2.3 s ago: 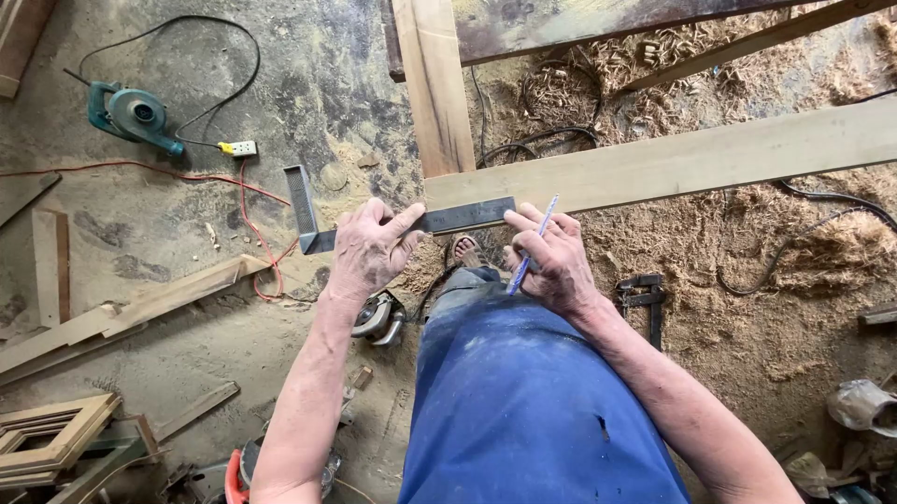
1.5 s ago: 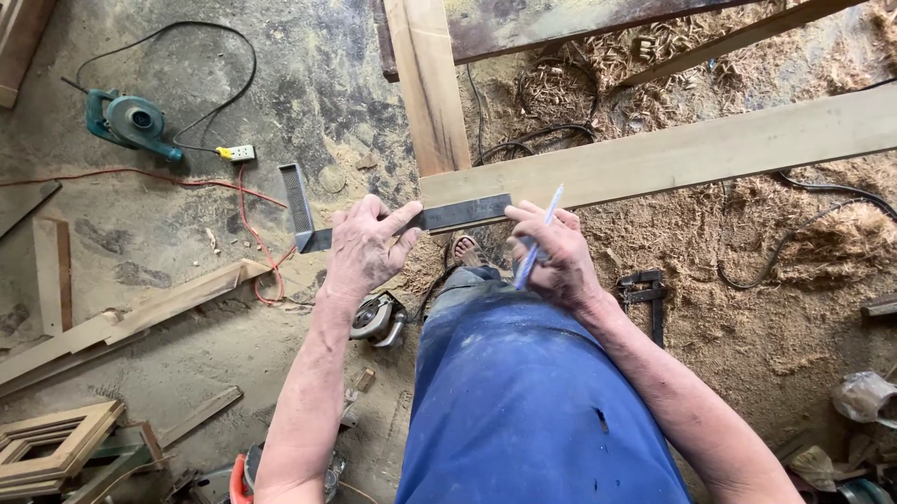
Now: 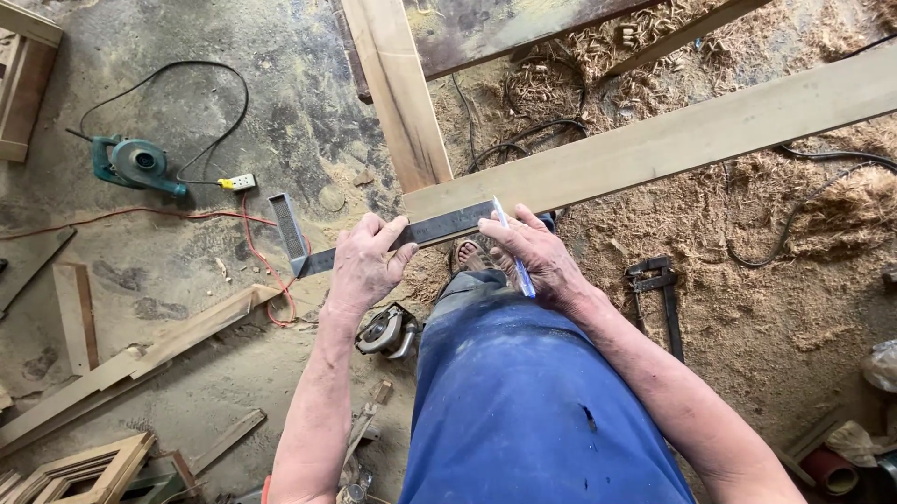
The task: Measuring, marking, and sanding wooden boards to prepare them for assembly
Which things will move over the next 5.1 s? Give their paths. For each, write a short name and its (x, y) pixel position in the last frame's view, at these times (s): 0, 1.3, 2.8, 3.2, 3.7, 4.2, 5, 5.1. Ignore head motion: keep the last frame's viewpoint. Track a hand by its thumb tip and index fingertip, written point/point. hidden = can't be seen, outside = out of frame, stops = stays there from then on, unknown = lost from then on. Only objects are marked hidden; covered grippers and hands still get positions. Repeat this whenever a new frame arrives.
steel try square: (385, 239) (385, 239) (386, 239) (383, 240) (369, 241) (378, 241) (457, 291) (457, 294)
blue pen: (514, 249) (521, 251) (528, 249) (522, 250) (519, 251) (533, 265) (604, 290) (604, 295)
left hand: (414, 247)/(405, 223) (407, 239)/(406, 224) (409, 238)/(407, 225) (409, 238)/(406, 225) (402, 241)/(400, 227) (410, 239)/(406, 226) (449, 299)/(458, 283) (456, 303)/(464, 286)
right hand: (491, 255)/(477, 227) (501, 254)/(491, 223) (504, 238)/(504, 225) (501, 237)/(499, 227) (500, 235)/(500, 224) (504, 249)/(504, 242) (569, 280)/(565, 276) (562, 287)/(570, 289)

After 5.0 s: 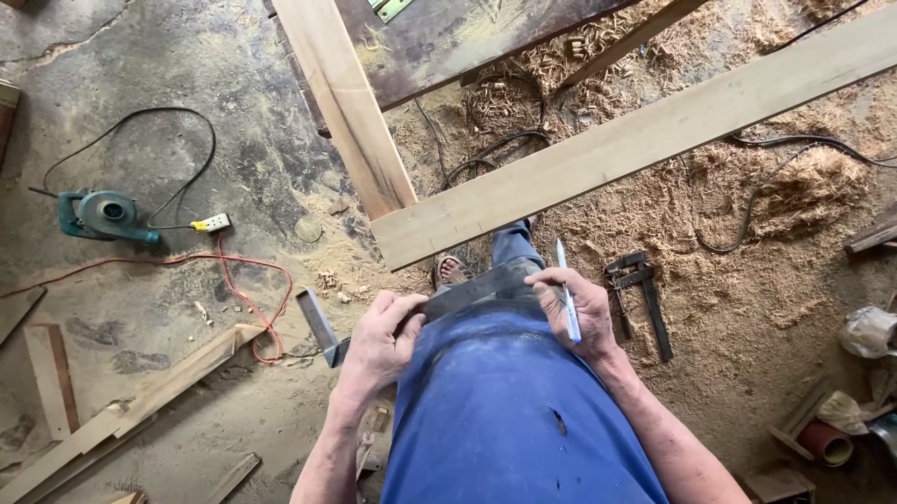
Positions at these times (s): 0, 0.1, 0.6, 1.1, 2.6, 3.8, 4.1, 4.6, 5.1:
steel try square: (428, 308) (428, 311) (457, 316) (468, 311) (360, 275) (361, 276) (358, 274) (442, 143) outside
blue pen: (568, 291) (568, 296) (578, 292) (596, 279) (495, 260) (495, 260) (498, 261) (604, 253) (698, 208)
left hand: (421, 316)/(427, 300) (428, 319)/(434, 303) (458, 323)/(465, 301) (472, 327)/(475, 294) (359, 291)/(361, 267) (362, 290)/(361, 269) (362, 286)/(359, 266) (449, 159)/(445, 119) outside
right hand: (534, 285)/(530, 282) (528, 293)/(536, 294) (542, 288)/(559, 298) (561, 266)/(571, 278) (478, 269)/(480, 268) (479, 268)/(480, 268) (479, 271)/(481, 269) (569, 252)/(569, 245) (646, 220)/(647, 204)

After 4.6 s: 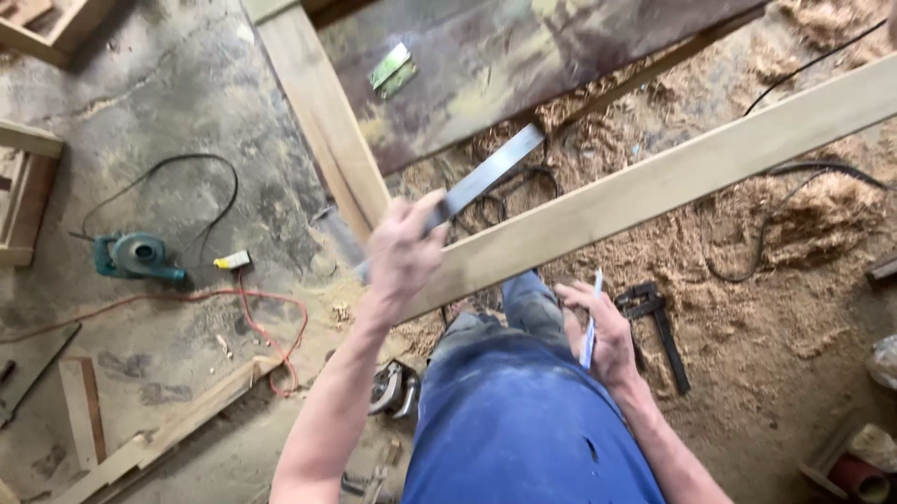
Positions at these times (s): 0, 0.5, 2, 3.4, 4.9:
steel try square: (442, 210) (528, 5) (514, 24) stops
blue pen: (591, 321) (664, 293) (595, 236) (405, 13) (405, 13)
brass hinge: (392, 70) (392, 70) (405, 76) hidden (385, 87)
left hand: (447, 227)/(442, 194) (531, 37)/(532, 5) (409, 79)/(399, 80) outside outside
right hand: (564, 310)/(563, 305) (637, 279)/(636, 265) (582, 237)/(581, 217) outside outside

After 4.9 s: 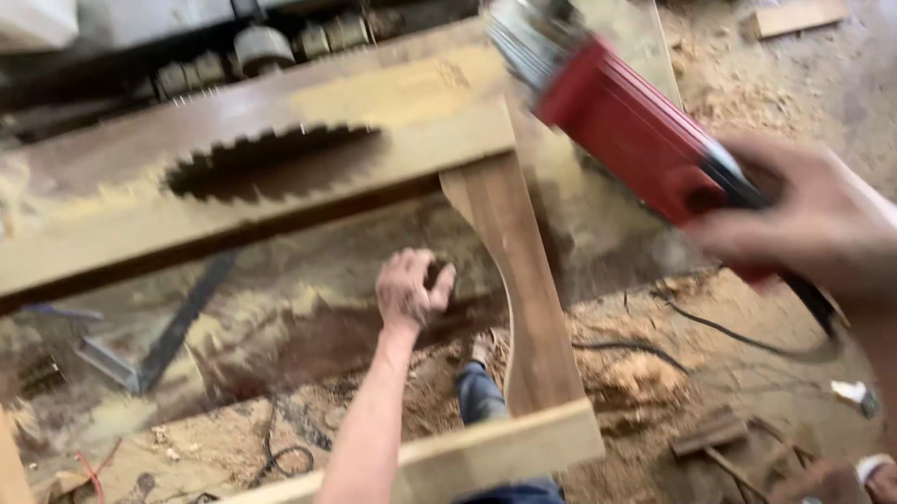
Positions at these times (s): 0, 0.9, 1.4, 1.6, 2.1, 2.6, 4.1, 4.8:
red angle grinder with sanding disc: (631, 126) outside outside outside outside outside outside outside
left hand: (449, 268)/(432, 263) outside outside outside outside outside outside outside
right hand: (693, 242)/(669, 178) outside outside outside outside outside outside outside

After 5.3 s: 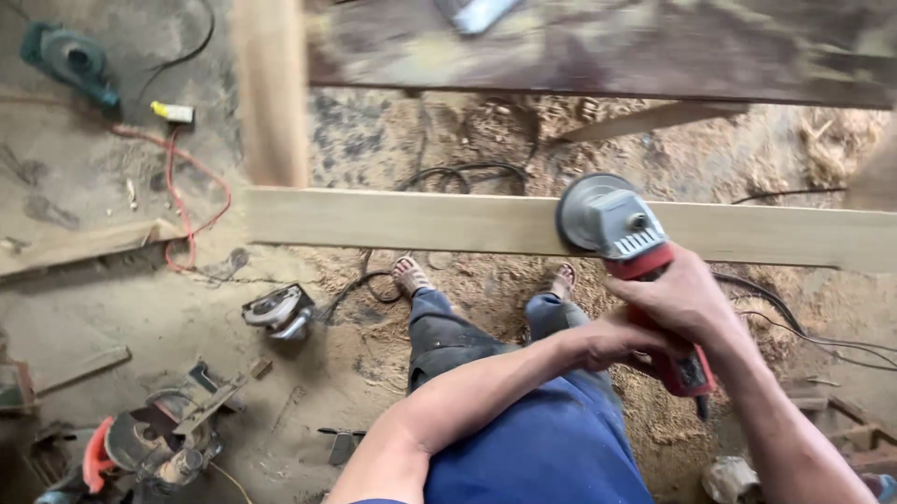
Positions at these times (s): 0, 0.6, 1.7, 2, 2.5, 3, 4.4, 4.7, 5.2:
red angle grinder with sanding disc: (645, 273) (266, 259) (148, 247) (346, 255) (707, 286) (331, 233) outside outside (879, 296)
wooden frame: (554, 227) (554, 227) (565, 220) (567, 223) (576, 229) (570, 224) (532, 224) (531, 225) (543, 222)
left hand: (678, 352)/(689, 338) (337, 289)/(355, 278) (270, 196)/(289, 188) (252, 199)/(278, 190) (259, 214)/(285, 202) (257, 203)/(282, 196) (302, 100)/(327, 94) (325, 76)/(349, 72) (225, 178)/(232, 159)
right hand: (608, 287)/(627, 282) (330, 286)/(361, 260) (244, 291)/(274, 275) (385, 278)/(412, 268) (697, 274)/(704, 279) (366, 273)/(396, 263) (895, 290)/outside (809, 299)/(825, 301) (720, 302)/(732, 299)

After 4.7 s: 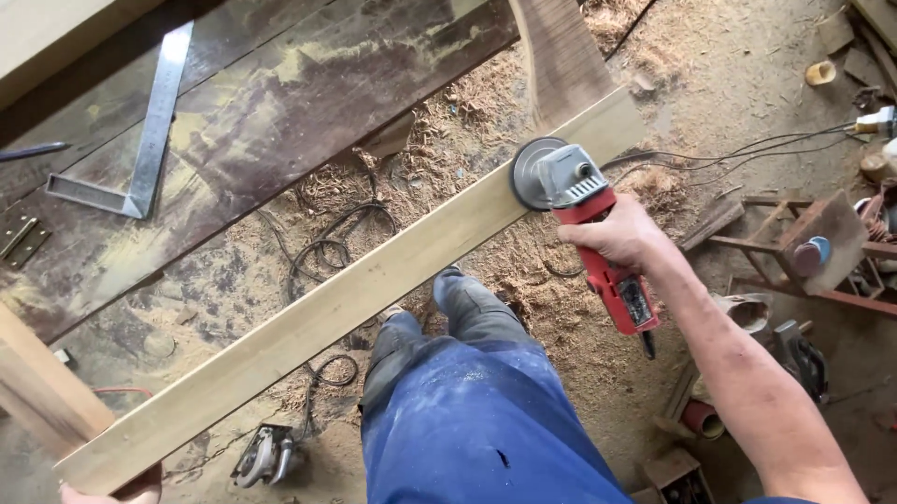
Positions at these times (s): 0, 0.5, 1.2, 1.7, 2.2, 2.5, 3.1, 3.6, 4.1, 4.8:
blue pen: (34, 150) (34, 150) (34, 150) (34, 150) (34, 150) (34, 150) (34, 150) (34, 150) (212, 144) (441, 136)
red angle grinder with sanding disc: (589, 224) (483, 298) (637, 240) (686, 434) (848, 73) outside outside outside outside outside
wooden frame: (367, 287) (366, 285) (386, 287) stops
left hand: (57, 342)/(86, 313) (12, 503)/(22, 470) (27, 502)/(29, 495) (567, 466)/(598, 429) (758, 255)/(734, 223) (733, 98)/(668, 64) (395, 204)/(385, 192) (37, 186)/(42, 156) (189, 154)/(202, 133) (32, 258)/(5, 222)
right hand: (561, 238)/(577, 228) (465, 316)/(477, 304) (617, 222)/(623, 208) (724, 415)/(663, 349) (873, 71)/(778, 62) outside outside outside (398, 112)/(382, 83) (443, 154)/(422, 137)

